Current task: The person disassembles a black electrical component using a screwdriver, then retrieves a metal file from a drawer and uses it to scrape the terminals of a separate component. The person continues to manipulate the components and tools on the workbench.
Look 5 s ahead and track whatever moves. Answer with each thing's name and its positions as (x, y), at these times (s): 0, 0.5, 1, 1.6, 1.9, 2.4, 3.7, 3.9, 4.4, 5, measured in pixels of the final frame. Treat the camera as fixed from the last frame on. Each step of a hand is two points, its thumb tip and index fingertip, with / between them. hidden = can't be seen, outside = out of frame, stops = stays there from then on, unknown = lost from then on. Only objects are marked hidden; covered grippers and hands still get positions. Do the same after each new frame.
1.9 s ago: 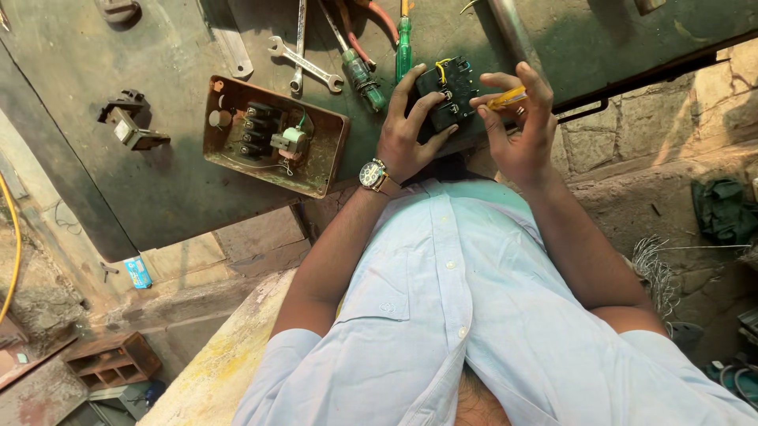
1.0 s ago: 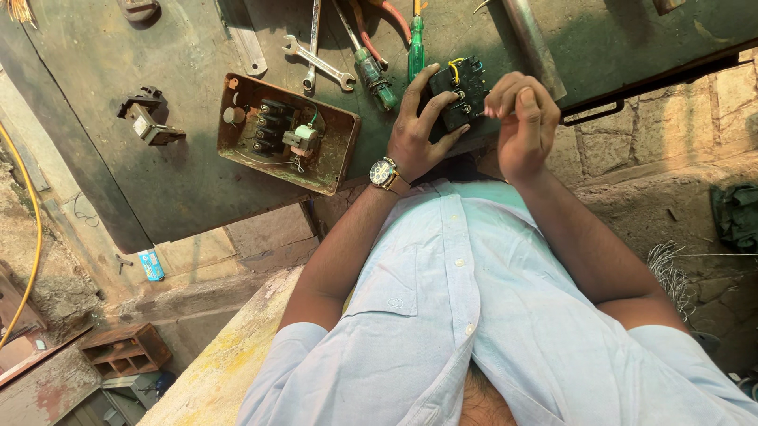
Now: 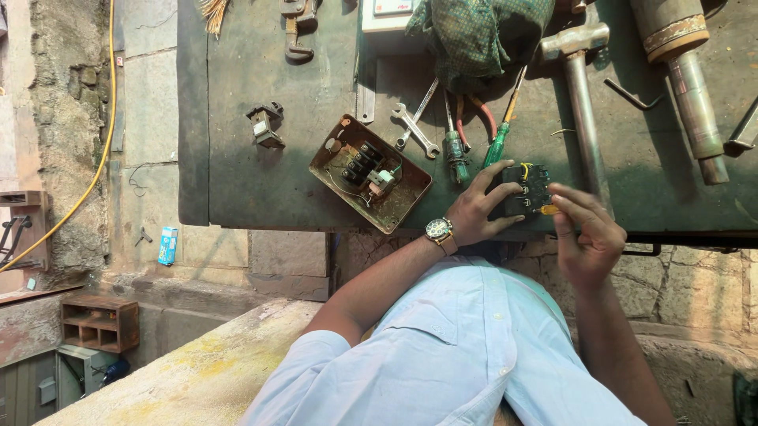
black contactor block with yellow wire: (525, 191) (515, 195) (508, 194) (511, 192) (508, 194) (506, 192) (515, 188) (516, 191) (525, 193) (518, 192)
small yellow-handled screwdriver: (547, 209) (539, 213) (533, 212) (536, 211) (533, 214) (544, 212) (555, 213) (556, 220) (581, 211) (539, 224)
black plastic cover plate: (535, 188) (527, 193) (519, 191) (523, 189) (521, 193) (524, 192) (537, 188) (538, 193) (547, 195) (537, 193)
left hand: (518, 220)/(518, 188) (511, 224)/(511, 193) (504, 223)/(504, 191) (506, 222)/(506, 190) (506, 222)/(508, 191) (509, 221)/(509, 191) (515, 193)/(516, 189) (515, 195)/(511, 191) (518, 186)/(515, 184) (524, 172)/(522, 167)
right hand: (554, 207)/(553, 197) (548, 215)/(549, 208) (543, 213)/(544, 205) (546, 213)/(547, 203) (536, 218)/(542, 209) (546, 214)/(546, 202) (550, 227)/(557, 210) (544, 228)/(554, 211) (588, 215)/(592, 194) (527, 224)/(532, 217)

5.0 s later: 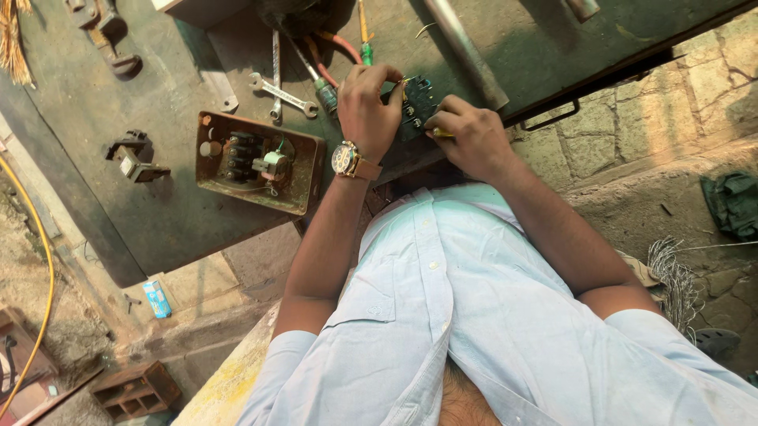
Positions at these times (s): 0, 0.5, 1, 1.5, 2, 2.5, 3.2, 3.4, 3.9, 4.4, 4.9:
small yellow-handled screwdriver: (441, 133) (432, 125) (458, 110) (468, 101) (471, 100) (463, 82) (422, 59) (425, 63) (419, 45) (442, 82) (448, 95)
black plastic cover plate: (422, 103) (418, 101) (426, 105) (433, 101) (436, 99) (426, 99) hidden hidden hidden (411, 112) (418, 111)
left hand: (401, 86)/(395, 83) (398, 79)/(397, 80) (405, 83)/(402, 84) (412, 85)/(410, 85) (414, 76)/(412, 77) (380, 75)/(384, 70) (392, 73)/(390, 62) (398, 79)/(392, 69) (413, 147)/(400, 70) (407, 157)/(383, 80) (405, 123)/(384, 75)
right hand: (430, 137)/(431, 129) (428, 129)/(431, 121) (451, 116)/(452, 109) (454, 107)/(457, 101) (456, 107)/(459, 99) (440, 84)/(439, 77) (403, 64)/(398, 58) (404, 73)/(405, 67) (410, 51)/(413, 42) (420, 104)/(416, 69) (427, 112)/(425, 90)

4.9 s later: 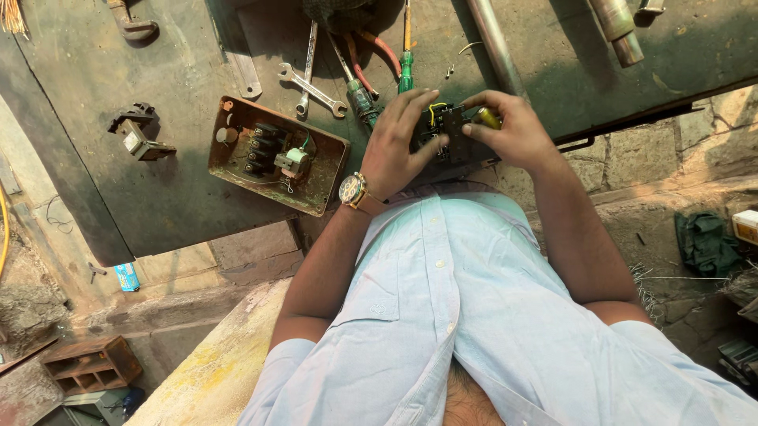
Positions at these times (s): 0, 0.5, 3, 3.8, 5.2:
black contactor block with yellow wire: (448, 131) (454, 125) (447, 142) (462, 124) (462, 103)
small yellow-handled screwdriver: (488, 117) (501, 104) (531, 90) (540, 75) (528, 72)
black plastic cover plate: (457, 129) (468, 123) (464, 111) (506, 63) (506, 50)
left hand: (446, 141)/(434, 90) (458, 99)/(459, 85) (464, 145)/(420, 89) (475, 147)/(465, 73) (471, 129)/(469, 56)
right hand: (464, 131)/(464, 108) (472, 119)/(470, 92) (510, 98)/(512, 94) (516, 81)/(539, 77) (514, 71)/(523, 67)

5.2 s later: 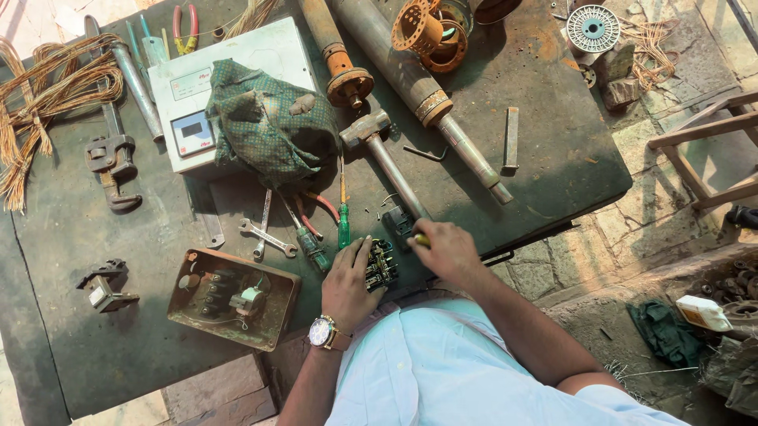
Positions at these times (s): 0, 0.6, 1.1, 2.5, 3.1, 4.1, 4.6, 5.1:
black contactor block with yellow wire: (378, 264) (386, 249) (385, 253) (378, 249) (385, 244) (421, 256) (431, 284) (437, 300)
small yellow-handled screwdriver: (422, 240) (465, 217) (418, 251) (437, 222) (413, 245) hidden hidden hidden
long green-handled screwdriver: (343, 207) (343, 207) (343, 207) (343, 207) (343, 207) (327, 211) stops
steel-handled sledge hammer: (392, 172) (411, 165) (398, 150) stops
left hand: (382, 291)/(368, 236) (396, 274)/(374, 225) (397, 286)/(370, 227) (398, 273)/(358, 225) (381, 275)/(342, 235) (330, 255)/(325, 231) (333, 265)/(321, 242) (328, 271)/(316, 250)
right hand: (410, 241)/(418, 236) (456, 217)/(454, 207) (402, 258)/(403, 242) (418, 226)/(413, 218) (384, 271)/(389, 215) (457, 251)/(400, 224) (479, 279)/(401, 239) (489, 294)/(406, 249)

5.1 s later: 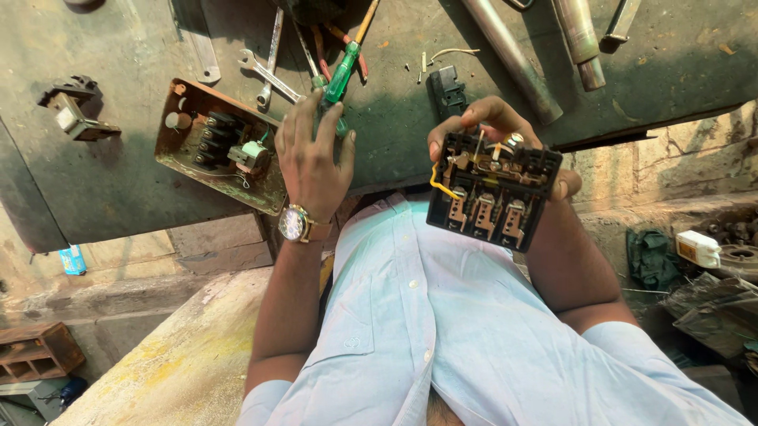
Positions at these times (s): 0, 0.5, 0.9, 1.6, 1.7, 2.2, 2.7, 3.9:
black contactor block with yellow wire: (493, 189) (495, 162) (520, 36) (534, 40) stops
left hand: (348, 134)/(337, 104) (376, 154)/(368, 131) (418, 148)/(402, 123) (420, 151)/(395, 136) (421, 152)/(397, 138) stops
right hand: (565, 194)/(468, 117) (549, 177)/(485, 96) (545, 39)/outside (572, 46)/(558, 6) (577, 44)/(558, 12) (578, 35)/(557, 11) (571, 39)/(550, 16) (571, 38)/(548, 11)

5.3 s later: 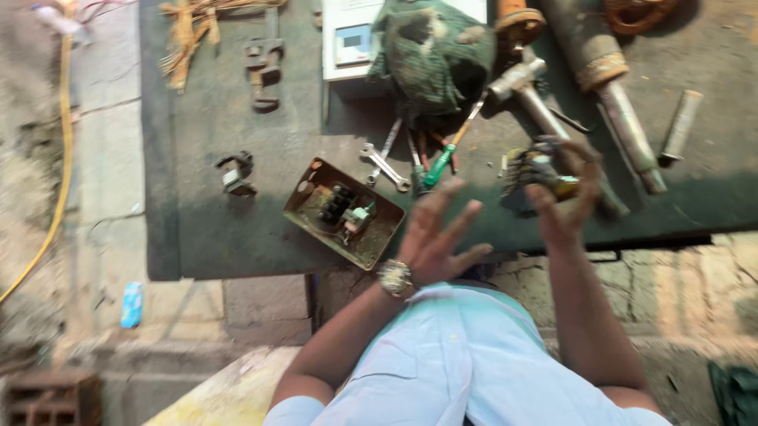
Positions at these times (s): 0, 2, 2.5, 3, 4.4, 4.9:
black contactor block with yellow wire: (533, 175) (527, 221) (497, 212) (460, 208) (451, 228) (458, 226)
small yellow-handled screwdriver: (566, 185) hidden (533, 214) (487, 213) (509, 201) (468, 195)
rusty open metal switch box: (343, 213) (343, 213) (345, 205) (347, 197) stops
right hand: (532, 186)/(566, 142) (546, 238)/(566, 194) (510, 232)/(532, 182) (461, 233)/(483, 176) (514, 203)/(514, 194) (492, 217)/(475, 202)

